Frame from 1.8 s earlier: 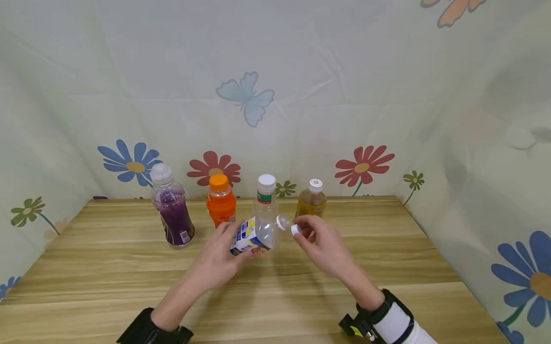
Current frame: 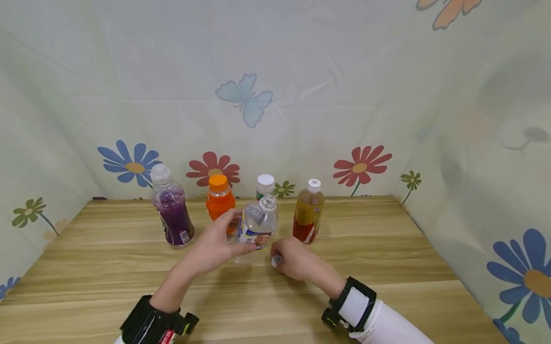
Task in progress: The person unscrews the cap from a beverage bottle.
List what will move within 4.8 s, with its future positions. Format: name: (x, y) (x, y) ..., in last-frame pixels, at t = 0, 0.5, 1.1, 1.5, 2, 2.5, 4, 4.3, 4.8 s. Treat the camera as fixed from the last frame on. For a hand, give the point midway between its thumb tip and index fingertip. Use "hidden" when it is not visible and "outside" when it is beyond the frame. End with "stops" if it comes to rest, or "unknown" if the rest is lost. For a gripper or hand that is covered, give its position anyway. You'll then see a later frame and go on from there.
clear bottle with blue and white label: (254, 232) (259, 233) (264, 234) (267, 236) (276, 235) (295, 234) (342, 213) (345, 211) (347, 210)
left hand: (258, 228) (262, 229) (266, 230) (269, 232) (266, 227) (259, 224) (258, 234) unknown
right hand: (280, 259) (277, 256) (275, 235) (274, 231) (283, 229) (302, 226) (347, 207) (350, 206) (352, 206)

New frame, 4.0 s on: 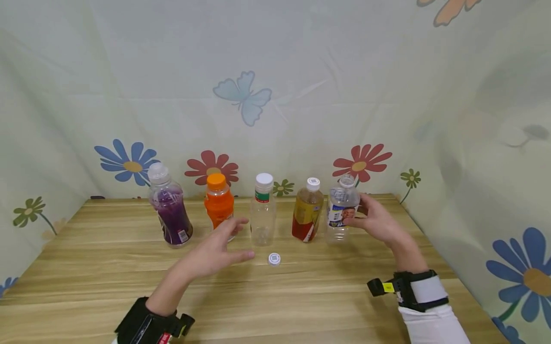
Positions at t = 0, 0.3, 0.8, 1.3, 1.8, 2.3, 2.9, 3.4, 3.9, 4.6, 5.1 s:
bottle with yellow and red label: (307, 212) (307, 212) (307, 212) (307, 212) (307, 212) (307, 212) (307, 212) (307, 211) (309, 213) (287, 233) (275, 239)
white cap of the yellow and red bottle: (313, 183) (313, 183) (313, 183) (313, 183) (313, 183) (313, 183) (313, 183) (314, 182) (317, 182) (298, 193) (290, 200)
right hand: (347, 206) (349, 204) (351, 205) (358, 198) (357, 186) (328, 192) (313, 196) (313, 194) (316, 194) (299, 207) (290, 214)

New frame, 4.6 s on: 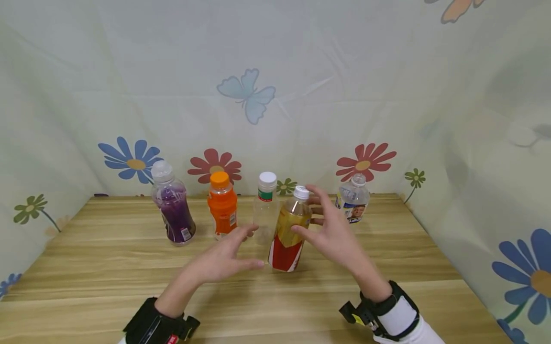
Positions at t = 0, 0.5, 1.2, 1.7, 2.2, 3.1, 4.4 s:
bottle with yellow and red label: (290, 232) (278, 239) (269, 240) (264, 241) (261, 242) stops
white cap of the yellow and red bottle: (301, 192) (293, 199) (288, 205) (288, 209) (292, 217) (295, 226) (294, 227)
right hand: (302, 206) (293, 213) (286, 219) (285, 218) (295, 214) (304, 226) (304, 225)

